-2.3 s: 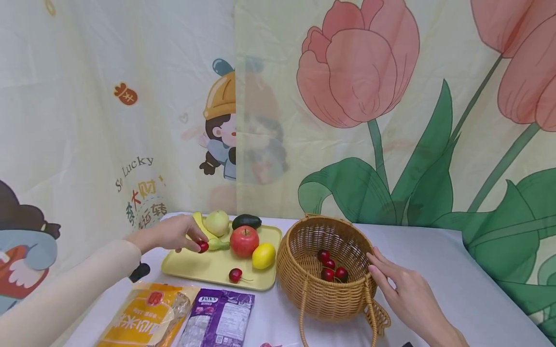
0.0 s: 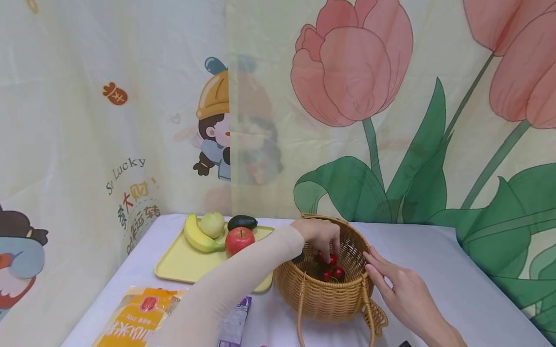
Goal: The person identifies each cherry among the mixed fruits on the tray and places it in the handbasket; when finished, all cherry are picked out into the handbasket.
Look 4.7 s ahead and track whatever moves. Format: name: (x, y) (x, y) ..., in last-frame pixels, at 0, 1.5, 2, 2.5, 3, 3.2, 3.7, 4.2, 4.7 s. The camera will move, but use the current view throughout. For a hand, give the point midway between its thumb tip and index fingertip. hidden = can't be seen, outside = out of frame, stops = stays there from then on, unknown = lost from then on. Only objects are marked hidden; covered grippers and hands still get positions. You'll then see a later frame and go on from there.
red cherry: (332, 260) (311, 265) stops
left hand: (333, 262) (334, 262) (329, 235) (274, 220) (231, 266) (231, 275) (232, 286) (232, 286) (230, 282)

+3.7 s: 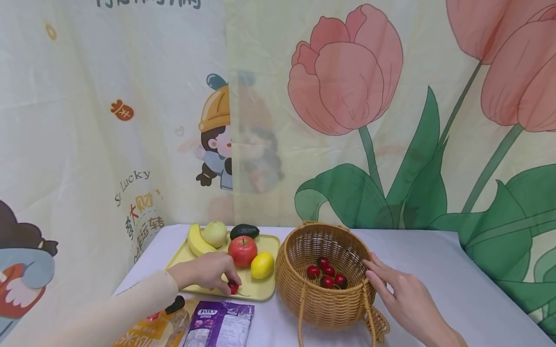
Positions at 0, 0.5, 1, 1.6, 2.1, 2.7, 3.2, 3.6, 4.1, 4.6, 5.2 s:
red cherry: (233, 286) (233, 287) (231, 283) (248, 238) (299, 230) (330, 267) (331, 270) (332, 271) stops
left hand: (235, 293) (234, 293) (232, 288) (250, 242) (301, 233) (331, 272) (331, 274) (332, 275) (337, 272) (339, 270) (331, 243)

